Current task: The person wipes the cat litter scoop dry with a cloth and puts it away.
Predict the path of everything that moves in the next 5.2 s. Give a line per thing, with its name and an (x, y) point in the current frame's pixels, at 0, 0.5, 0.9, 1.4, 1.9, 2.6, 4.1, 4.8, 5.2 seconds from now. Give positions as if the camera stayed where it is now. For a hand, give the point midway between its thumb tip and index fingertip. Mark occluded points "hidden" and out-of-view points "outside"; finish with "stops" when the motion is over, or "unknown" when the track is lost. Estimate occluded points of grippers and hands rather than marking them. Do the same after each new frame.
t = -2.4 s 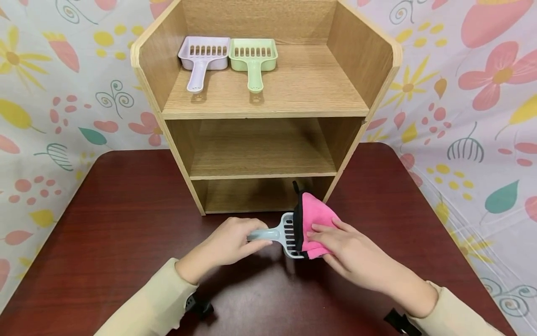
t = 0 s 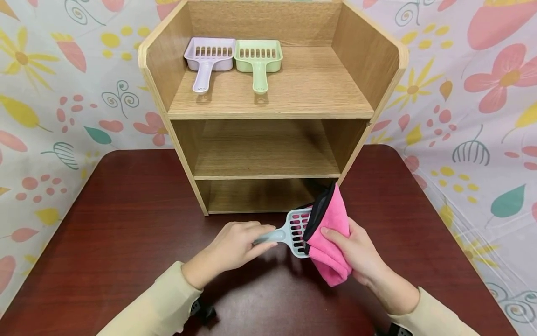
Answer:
light blue litter scoop: (295, 232) (293, 235) (297, 247) (300, 255) (291, 237) (294, 216) (301, 216) (311, 208) (311, 210)
pink cloth with black trim: (330, 234) (335, 222) (325, 233) (312, 232) (331, 224) (332, 229) (353, 217) (344, 223) (342, 227)
left hand: (285, 238) (280, 239) (284, 244) (288, 246) (278, 237) (281, 226) (291, 229) (295, 230) (295, 233)
right hand: (331, 226) (337, 220) (325, 227) (315, 227) (331, 218) (338, 218) (357, 206) (348, 209) (345, 213)

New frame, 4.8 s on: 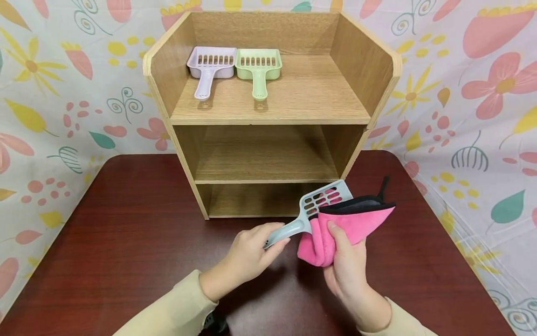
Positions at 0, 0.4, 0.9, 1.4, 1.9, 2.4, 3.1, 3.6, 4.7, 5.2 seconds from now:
light blue litter scoop: (310, 211) (310, 213) (303, 225) (307, 246) (301, 232) (292, 207) (309, 151) (302, 115) (306, 100) (313, 91)
pink cloth with black trim: (342, 227) (340, 231) (345, 228) (349, 227) (369, 224) (373, 234) (366, 234) (364, 234) hidden (361, 238)
left hand: (293, 233) (294, 236) (284, 238) (282, 249) (273, 236) (260, 216) (263, 171) (271, 137) (314, 129) (335, 123)
right hand: (347, 213) (343, 217) (346, 215) (351, 222) (375, 215) (378, 222) (376, 222) (374, 222) unknown

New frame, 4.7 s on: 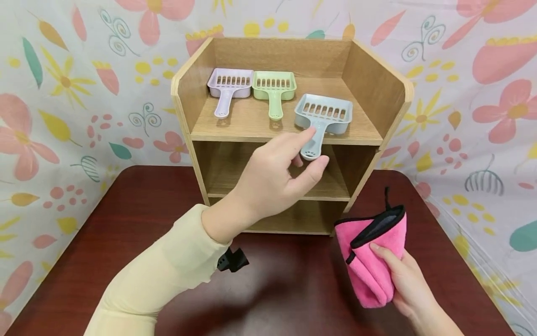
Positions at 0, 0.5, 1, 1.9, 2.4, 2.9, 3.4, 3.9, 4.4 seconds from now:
light blue litter scoop: (321, 119) (328, 111) (324, 101) (320, 90) stops
left hand: (329, 147) (349, 142) (353, 134) (341, 124) (342, 128) (328, 160) (294, 200) (267, 224) unknown

